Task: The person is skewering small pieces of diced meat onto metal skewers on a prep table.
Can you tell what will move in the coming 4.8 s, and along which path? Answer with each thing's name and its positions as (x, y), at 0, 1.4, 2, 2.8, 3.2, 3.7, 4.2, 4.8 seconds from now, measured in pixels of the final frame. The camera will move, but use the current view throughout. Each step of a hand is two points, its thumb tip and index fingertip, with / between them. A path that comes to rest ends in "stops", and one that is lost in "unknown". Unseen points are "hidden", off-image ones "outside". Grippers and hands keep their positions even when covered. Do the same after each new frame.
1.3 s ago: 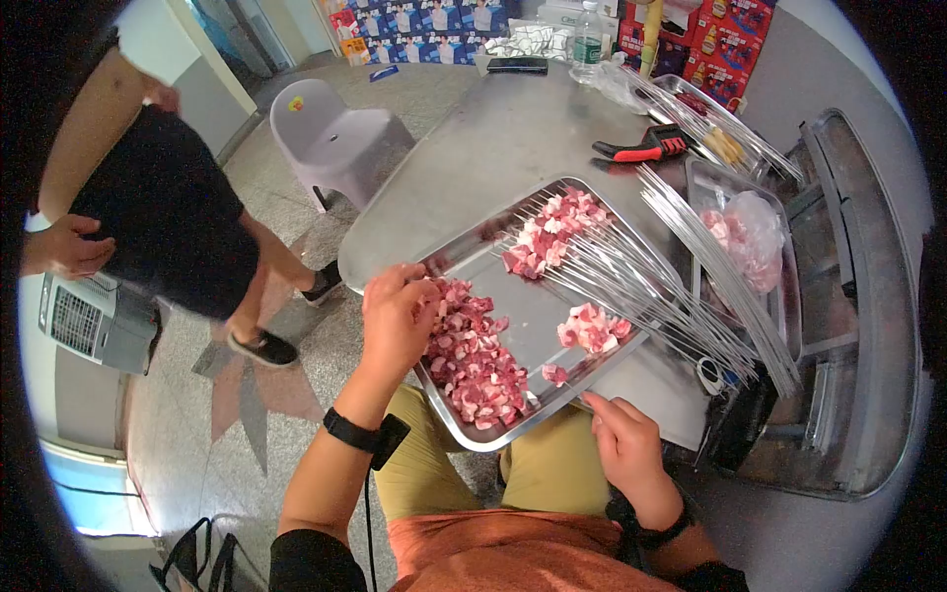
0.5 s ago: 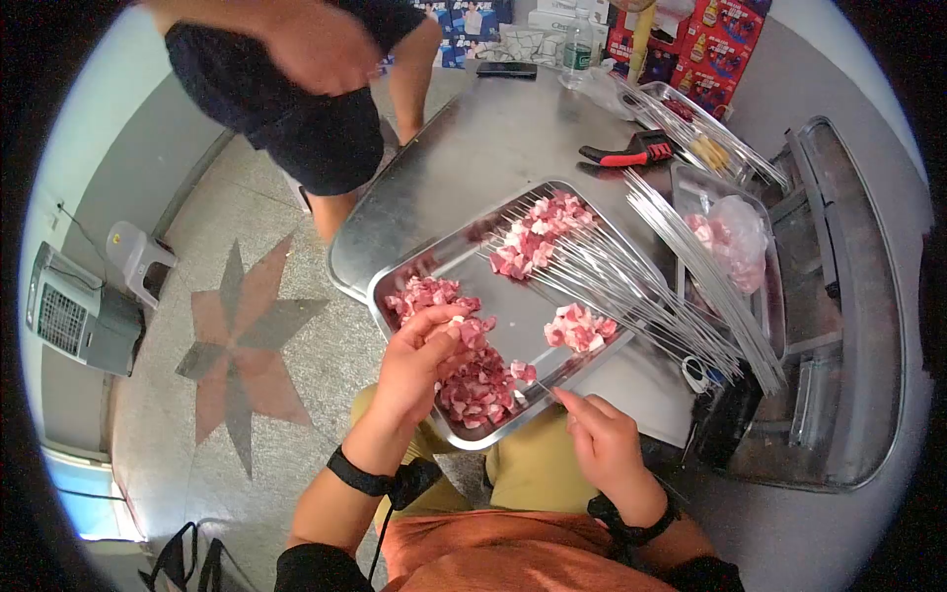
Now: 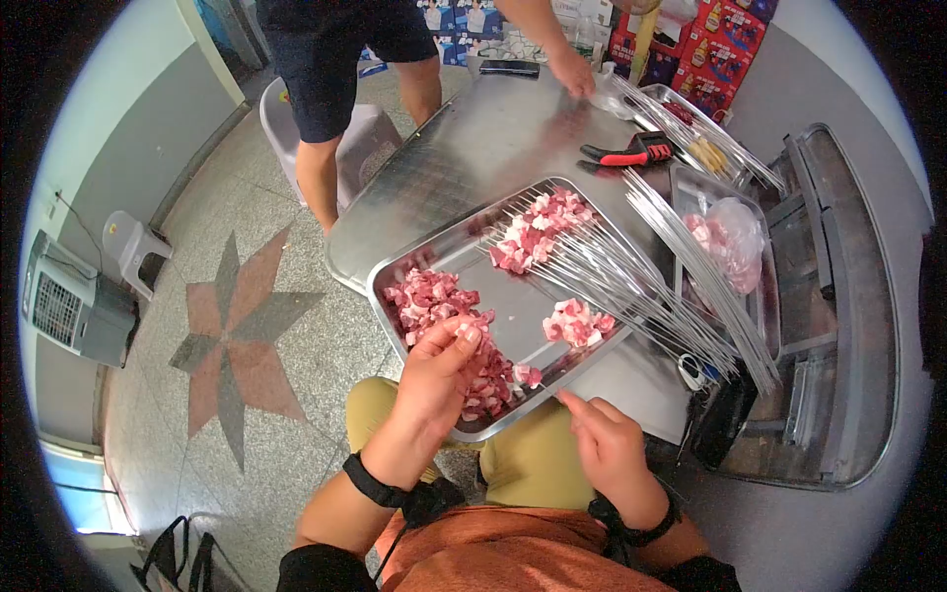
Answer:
metal skewer with meat cubes: (562, 398) (565, 395) (567, 404) (567, 409) (546, 393) (538, 398) (540, 409) (545, 407)
pink marbled meat cube: (469, 332) (483, 327) (497, 337) (507, 344) (494, 335) (484, 343) (487, 359) (478, 358)
left hand: (471, 329)/(476, 318) (465, 329)/(474, 323) (483, 338)/(482, 331) (482, 336)/(500, 330) (472, 329)/(488, 322) (458, 335)/(486, 334) (464, 350)/(487, 351) (463, 349)/(481, 347)
right hand: (578, 422)/(564, 388) (580, 425)/(565, 387) (596, 427)/(574, 397) (595, 432)/(572, 402) (561, 420)/(544, 388) (565, 423)/(537, 391) (562, 425)/(539, 402) (566, 426)/(543, 398)

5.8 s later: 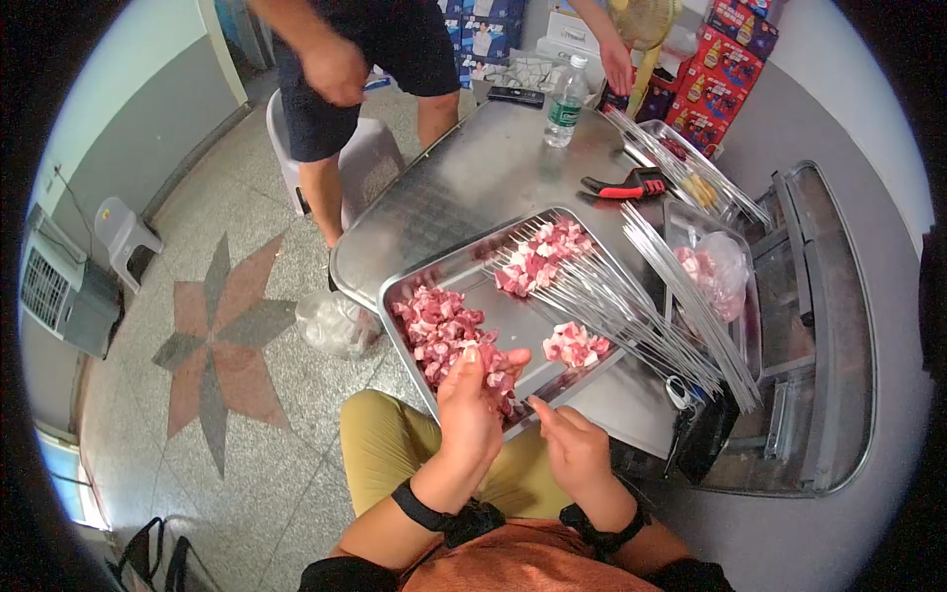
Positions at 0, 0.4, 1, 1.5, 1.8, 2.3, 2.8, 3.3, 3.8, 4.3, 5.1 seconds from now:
metal skewer with meat cubes: (533, 410) (532, 409) (549, 404) (574, 401) (581, 399) (585, 404) (570, 400) (543, 429) (537, 435) (543, 430) (534, 427)
pink marbled meat cube: (485, 357) (480, 356) (497, 384) (489, 371) (491, 371) (499, 378) (505, 379) (495, 392) (502, 393) (503, 386) (503, 375)
left hand: (470, 346)/(496, 350) (463, 342)/(491, 350) (476, 360)/(489, 318) (488, 375)/(490, 358) (483, 371)/(485, 359) (490, 373)/(495, 365) (469, 362)/(505, 371) (474, 359)/(497, 365) (476, 367)/(499, 372) (479, 349)/(508, 353) (483, 356)/(513, 356)
right hand: (551, 429)/(535, 397) (557, 428)/(534, 399) (573, 424)/(551, 395) (599, 419)/(572, 394) (610, 418)/(581, 391) (616, 413)/(586, 394) (592, 426)/(573, 389) (567, 454)/(541, 421) (553, 459)/(538, 424) (556, 454)/(541, 420) (547, 448)/(535, 415)

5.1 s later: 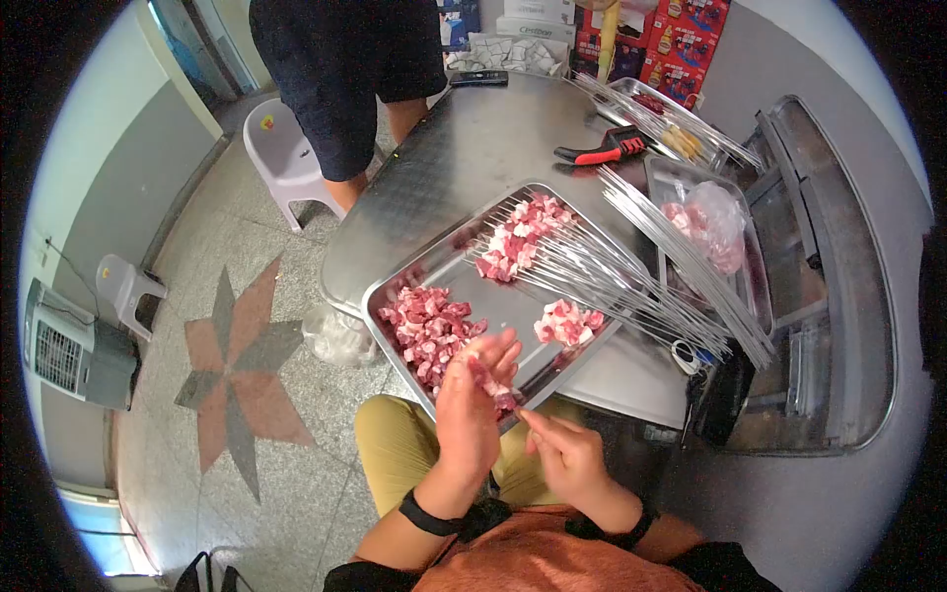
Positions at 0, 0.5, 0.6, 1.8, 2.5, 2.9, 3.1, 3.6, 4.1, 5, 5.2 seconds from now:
metal skewer with meat cubes: (525, 417) (526, 418) (530, 416) (571, 349) hidden hidden hidden hidden hidden hidden hidden
pink marbled meat cube: (479, 370) (489, 380) (492, 382) (511, 313) hidden hidden hidden hidden hidden hidden hidden
left hand: (455, 354)/(488, 349) (477, 362)/(509, 371) (465, 355)/(502, 364) (429, 336)/(449, 319) (427, 348)/(438, 340) (444, 348)/(457, 343) (438, 354)/(451, 344) (434, 355)/(447, 345) (431, 356)/(445, 348) stops
right hand: (542, 436)/(524, 405) (542, 425)/(523, 407) (536, 427)/(518, 414) (578, 359)/(563, 342) (697, 235)/(697, 237) (696, 252)/(694, 247) (695, 254)/(694, 248) (707, 266)/(705, 264) (684, 259)/(685, 255) (697, 265)/(696, 267) (697, 263)/(696, 266)

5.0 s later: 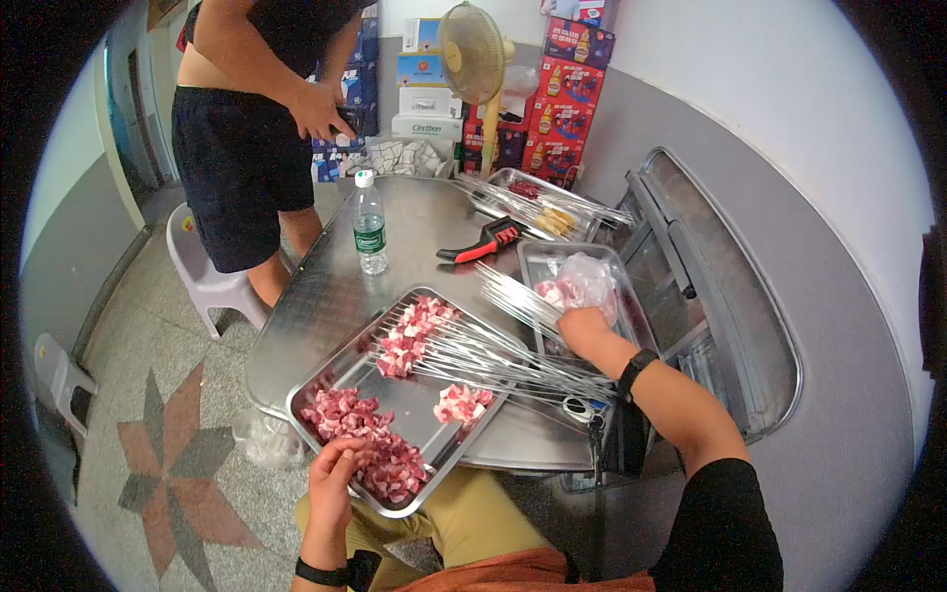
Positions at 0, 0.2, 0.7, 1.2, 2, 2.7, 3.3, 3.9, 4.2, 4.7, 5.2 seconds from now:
thin metal skewer: hidden hidden (558, 320) (479, 466) (477, 465) (443, 444) (449, 432) (439, 440) (439, 446) (436, 451) (436, 458)
red lean meat cube: hidden hidden hidden hidden (341, 386) (345, 418) (365, 424) (372, 418) (361, 417) (362, 426) (375, 432)
left hand: (349, 447)/(358, 438) (346, 446)/(354, 438) (330, 435)/(330, 426) (343, 433)/(344, 422) (346, 382)/(350, 383) (350, 412)/(342, 392) (370, 427)/(368, 411) (358, 415)/(377, 410) (348, 415)/(359, 409) (363, 420)/(371, 416) (367, 420)/(384, 418)
right hand: (571, 329)/(571, 331) (571, 327)/(571, 330) (567, 331)/(538, 301) (493, 469)/(477, 464) (490, 470)/(474, 462) (464, 459)/(441, 439) (480, 442)/(452, 428) (466, 450)/(435, 437) (465, 462)/(437, 442) (459, 471)/(433, 446) (455, 467)/(432, 453)

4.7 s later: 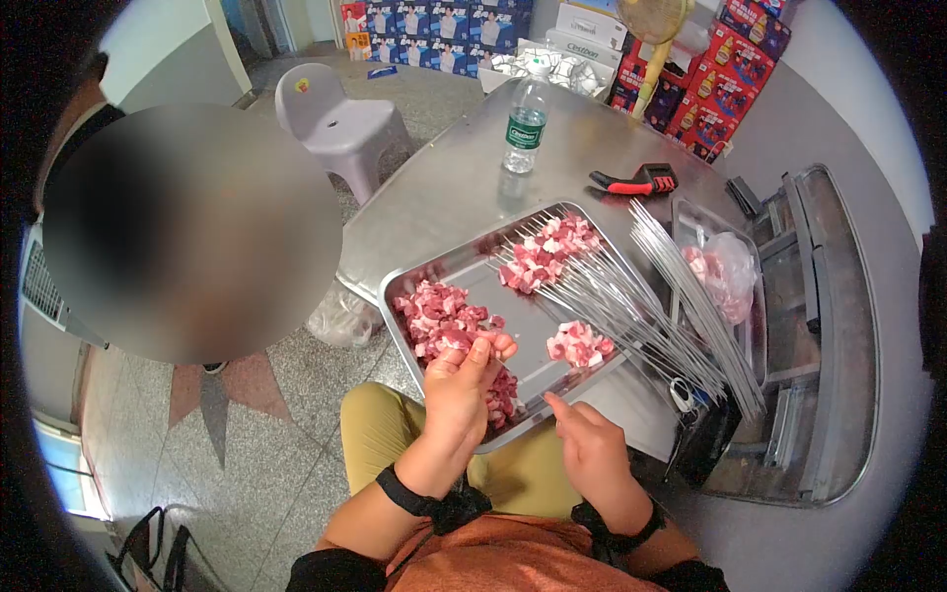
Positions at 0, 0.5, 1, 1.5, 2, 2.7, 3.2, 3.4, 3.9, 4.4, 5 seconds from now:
thin metal skewer: (550, 398) (544, 404) (541, 402) (592, 393) (580, 398) (572, 415) (569, 405) (568, 405) (565, 409) (567, 410) (603, 429)
red lean meat cube: (476, 343) (487, 354) (509, 361) (568, 357) (551, 371) (541, 387) (537, 378) (536, 376) (534, 382) (535, 382) (570, 403)
small pale meat scrap: hidden hidden hidden hidden hidden (419, 308) (402, 291) (419, 315) hidden hidden hidden
left hand: (480, 337)/(490, 334) (485, 337)/(504, 340) (501, 352)/(500, 342) (457, 352)/(460, 345) (434, 317)/(436, 311) (419, 317)/(427, 308) (401, 287)/(397, 284) (417, 311)/(417, 300) (420, 344)/(421, 332) (424, 309)/(418, 314) (455, 353)/(461, 332)
right hand: (566, 428)/(551, 392) (561, 421)/(542, 397) (545, 412)/(531, 401) (587, 401)/(574, 398) (585, 405)/(572, 397) (577, 421)/(564, 416) (574, 409)/(562, 402) (573, 409)/(562, 404) (571, 414)/(559, 409) (573, 417)/(563, 410) (607, 438)/(597, 425)

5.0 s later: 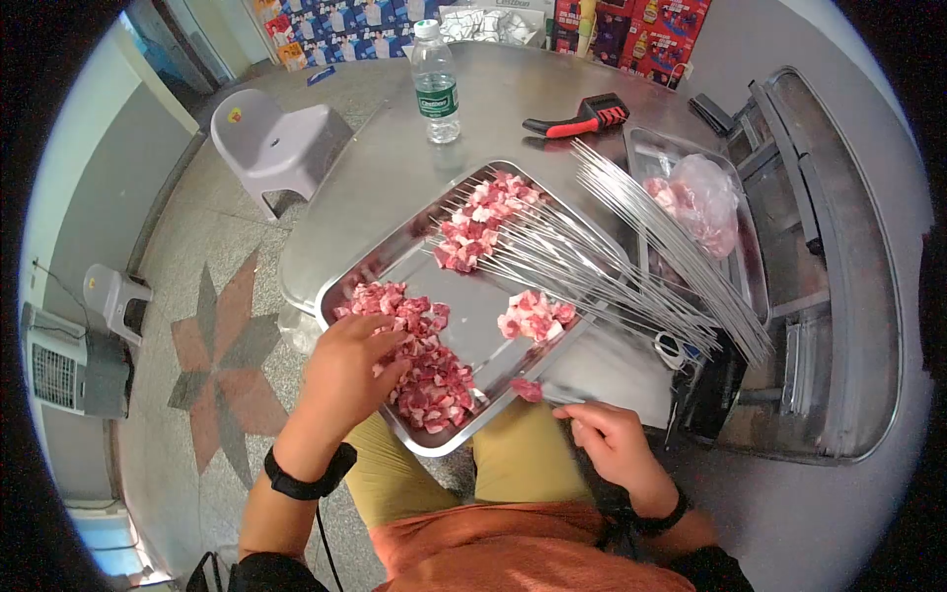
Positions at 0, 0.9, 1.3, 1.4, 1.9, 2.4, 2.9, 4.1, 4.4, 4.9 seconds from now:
thin metal skewer: (570, 413) (610, 387) (605, 390) (596, 392) (537, 398) (533, 417) (546, 418) (512, 415) (497, 424) (496, 428)
red lean meat cube: (527, 389) (579, 361) (573, 363) (559, 365) (493, 377) (488, 392) (497, 393) (476, 387) (459, 397) (473, 408)
white fatty meat cube: hidden hidden (482, 318) (479, 319) (452, 339) (450, 370) (458, 378) (441, 363) (433, 378) (448, 396)
left hand: (387, 360)/(388, 336) (518, 308)/(525, 292) (485, 314)/(484, 310) (476, 309)/(478, 311) (437, 333)/(442, 316) (440, 363)/(443, 344) (455, 373)/(457, 354) (411, 343)/(454, 341) (409, 357)/(446, 356) (428, 366)/(460, 381)
right hand: (576, 422)/(563, 409) (617, 395)/(603, 383) (612, 397)/(600, 385) (603, 399)/(590, 386) (557, 422)/(538, 391) (554, 433)/(535, 413) (567, 431)/(546, 413) (522, 428)/(498, 417) (506, 437)/(484, 424) (498, 427)/(477, 422)

